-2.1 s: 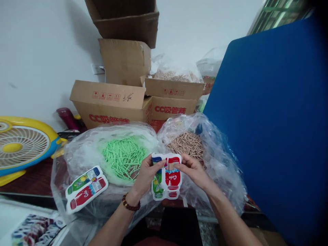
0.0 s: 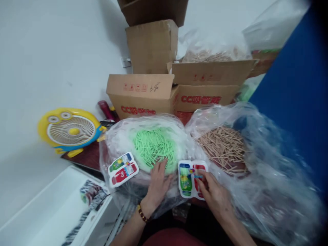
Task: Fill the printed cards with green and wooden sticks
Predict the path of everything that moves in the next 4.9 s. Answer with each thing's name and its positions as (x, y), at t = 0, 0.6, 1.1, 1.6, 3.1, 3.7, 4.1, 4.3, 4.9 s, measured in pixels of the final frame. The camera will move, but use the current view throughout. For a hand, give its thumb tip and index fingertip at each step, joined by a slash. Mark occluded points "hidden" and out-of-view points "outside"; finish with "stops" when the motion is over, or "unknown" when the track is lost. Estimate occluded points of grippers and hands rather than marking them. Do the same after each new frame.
printed cola and lime pouch card: (124, 169) (120, 169) (121, 168) (119, 166) (120, 158) (120, 162) (120, 174) (125, 183) (134, 191)
bunch of green sticks: hidden hidden hidden hidden (157, 149) (153, 153) (150, 157) (149, 158) (158, 147)
left hand: (168, 172)/(165, 159) (123, 158)/(122, 155) (121, 154)/(119, 157) (118, 152)/(117, 154) (116, 152)/(117, 153) (116, 156)/(117, 156) (121, 162)/(121, 162) (128, 168)/(128, 169) (139, 173)/(137, 176)
right hand: (198, 180)/(196, 173) (168, 147)/(167, 150) (156, 155)/(156, 156) (156, 153)/(157, 155) (155, 150)/(155, 151) (150, 155)/(149, 156) unknown

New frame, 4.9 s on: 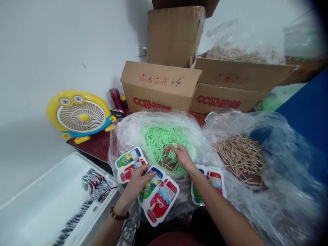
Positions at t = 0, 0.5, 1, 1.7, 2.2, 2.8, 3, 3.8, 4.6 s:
printed cola and lime pouch card: (158, 195) (165, 195) (171, 196) (172, 181) (170, 173) (161, 161) (161, 160) (197, 156) (219, 167)
bunch of green sticks: (174, 147) (174, 155) (178, 158) (172, 156) (167, 151) (156, 155) (155, 155) (188, 150) (209, 158)
left hand: (156, 173)/(153, 175) (162, 171)/(159, 177) (167, 171)/(163, 179) (167, 161)/(167, 165) (162, 155)/(161, 161) (150, 151)/(152, 153) (149, 150)/(152, 152) (182, 147)/(184, 149) (216, 167)/(214, 161)
right hand: (171, 145)/(169, 148) (176, 147)/(176, 146) (183, 150)/(181, 148) (175, 149)/(169, 149) (169, 140)/(162, 142) (163, 148)/(165, 154) (163, 153)/(165, 153) (204, 149)/(204, 154) (229, 157)/(227, 161)

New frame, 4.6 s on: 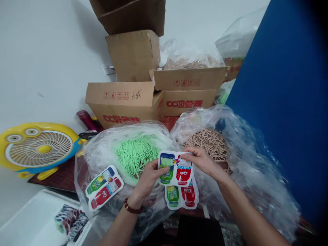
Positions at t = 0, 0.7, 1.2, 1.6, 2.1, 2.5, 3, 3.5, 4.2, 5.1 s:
printed cola and lime pouch card: (175, 168) (182, 172) (179, 186) (180, 190) (174, 194) (170, 194) (175, 196) (176, 201) (180, 202) (192, 200)
bunch of green sticks: (167, 162) (173, 166) hidden hidden hidden hidden hidden hidden hidden hidden
bunch of wooden sticks: hidden hidden hidden hidden hidden hidden (207, 153) (211, 155) (212, 156) (209, 167)
left hand: (171, 169)/(172, 164) (180, 173)/(178, 165) (183, 178)/(182, 175) (184, 182)/(182, 184) (180, 188)/(176, 187) (176, 188)/(172, 187) (181, 189)/(178, 189) (182, 192)/(179, 193) (184, 191)/(183, 191) (199, 190)/(199, 188)
right hand: (182, 157)/(183, 160) (187, 162)/(188, 165) (182, 169)/(186, 174) (192, 162)/(191, 165) (191, 152)/(192, 152) unknown

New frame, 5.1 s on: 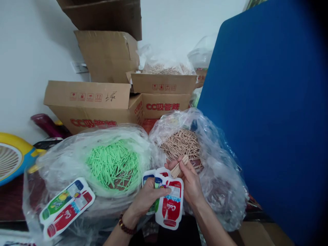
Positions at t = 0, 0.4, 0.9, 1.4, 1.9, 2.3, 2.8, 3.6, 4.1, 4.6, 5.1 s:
printed cola and lime pouch card: (166, 201) (164, 195) (165, 189) (164, 183) (163, 185) (162, 183) (157, 181) (157, 182) (155, 184) (155, 188) (157, 195)
bunch of wooden sticks: (179, 166) (179, 169) (172, 182) (171, 178) (169, 180) (167, 178) (163, 172) (165, 173) (162, 175) (161, 179) (164, 186)
left hand: (171, 190)/(172, 188) (171, 186)/(172, 179) (170, 179)/(171, 179) (167, 176)/(168, 177) (168, 177)/(167, 183) (168, 178)/(166, 180) (160, 171)/(162, 172) (157, 173)/(153, 170) (154, 176)/(149, 174) (154, 179)/(150, 182) (151, 186)/(148, 170)
right hand: (181, 162)/(180, 161) (177, 169)/(175, 167) (172, 166)/(168, 165) (175, 165)/(174, 168) (171, 170)/(170, 174) (171, 164)/(169, 168) (174, 162)/(172, 160) (162, 179)/(161, 173) (161, 181)/(163, 179) (161, 188)/(162, 184) (165, 188)/(167, 188)

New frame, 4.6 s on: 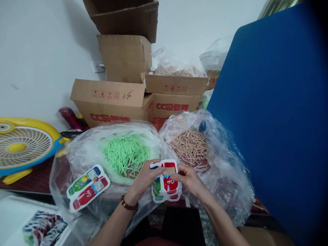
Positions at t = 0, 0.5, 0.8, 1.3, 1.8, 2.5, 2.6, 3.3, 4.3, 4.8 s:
printed cola and lime pouch card: (165, 178) (166, 186) (166, 183) stops
printed cola and lime pouch card: (88, 188) (88, 188) (88, 188) (88, 188) (89, 187) (90, 188) (90, 187) (85, 185) (92, 182) (94, 182)
bunch of wooden sticks: (170, 171) (172, 178) (171, 176) stops
left hand: (166, 168)/(162, 171) (161, 176)/(158, 162) (157, 190)/(161, 175) (157, 194)/(160, 177) (91, 181)/(88, 175) (91, 179)/(87, 172) (90, 179)/(86, 172) (81, 173)/(80, 171) (86, 176)/(87, 176) (88, 178)/(90, 176)
right hand: (171, 177)/(171, 175) (174, 179)/(175, 180) (175, 176)/(176, 179) (171, 182)/(171, 177) (132, 169)/(132, 172) (122, 167)/(125, 164) (123, 166)/(125, 164) (130, 167)/(130, 167) (126, 163)/(125, 163) (126, 165)/(126, 167)

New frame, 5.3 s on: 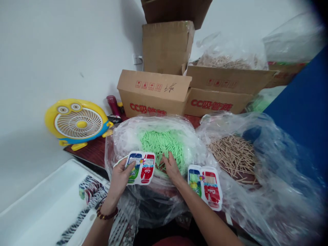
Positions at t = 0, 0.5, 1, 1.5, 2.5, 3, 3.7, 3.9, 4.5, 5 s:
printed cola and lime pouch card: (140, 168) (136, 167) (136, 169) (138, 178) (147, 201) (147, 197) (164, 193) (167, 194) (176, 191) (170, 185)
bunch of green sticks: hidden hidden (165, 159) (166, 158) (165, 157) (165, 159) (166, 163) (182, 156) (181, 162) (168, 160)
left hand: (136, 163)/(136, 160) (131, 162)/(130, 160) (131, 163)/(130, 161) (133, 169)/(135, 164) (146, 185)/(149, 184) (146, 181)/(148, 180) (161, 175)/(159, 181) (162, 176)/(159, 184) (167, 176)/(169, 179) (164, 170)/(162, 173)
right hand: (163, 157)/(161, 155) (160, 162)/(159, 161) (161, 160)/(160, 162) (162, 158)/(161, 162) (162, 159)/(166, 161) unknown

